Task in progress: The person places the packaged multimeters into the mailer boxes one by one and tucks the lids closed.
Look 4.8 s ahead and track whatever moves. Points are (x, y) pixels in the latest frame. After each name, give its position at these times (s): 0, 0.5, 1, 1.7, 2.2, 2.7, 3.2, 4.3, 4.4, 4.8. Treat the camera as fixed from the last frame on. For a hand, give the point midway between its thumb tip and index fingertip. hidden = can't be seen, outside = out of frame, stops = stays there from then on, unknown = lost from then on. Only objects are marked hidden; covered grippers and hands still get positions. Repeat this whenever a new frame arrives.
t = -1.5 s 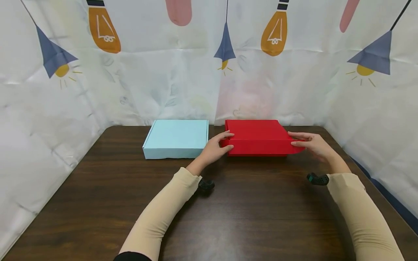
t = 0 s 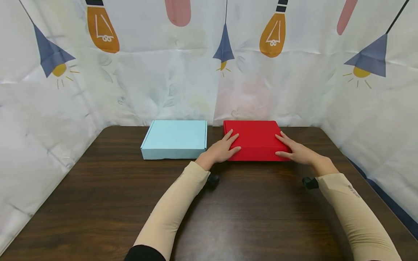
left hand: (233, 143) (234, 144) (234, 144) (234, 144) (234, 145) (235, 144) (235, 144) (231, 147) (229, 147) (220, 151)
right hand: (271, 145) (271, 146) (271, 145) (278, 148) (286, 156) (283, 158) (284, 154) (280, 153) stops

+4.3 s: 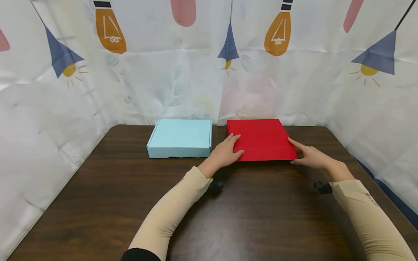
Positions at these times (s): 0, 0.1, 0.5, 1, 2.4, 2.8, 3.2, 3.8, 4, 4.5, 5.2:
left hand: (236, 145) (234, 146) (225, 149) (223, 154) (223, 150) (223, 150) (231, 147) (235, 143) stops
right hand: (285, 152) (285, 152) (285, 152) (283, 153) (282, 151) (279, 151) (277, 149) (269, 146) stops

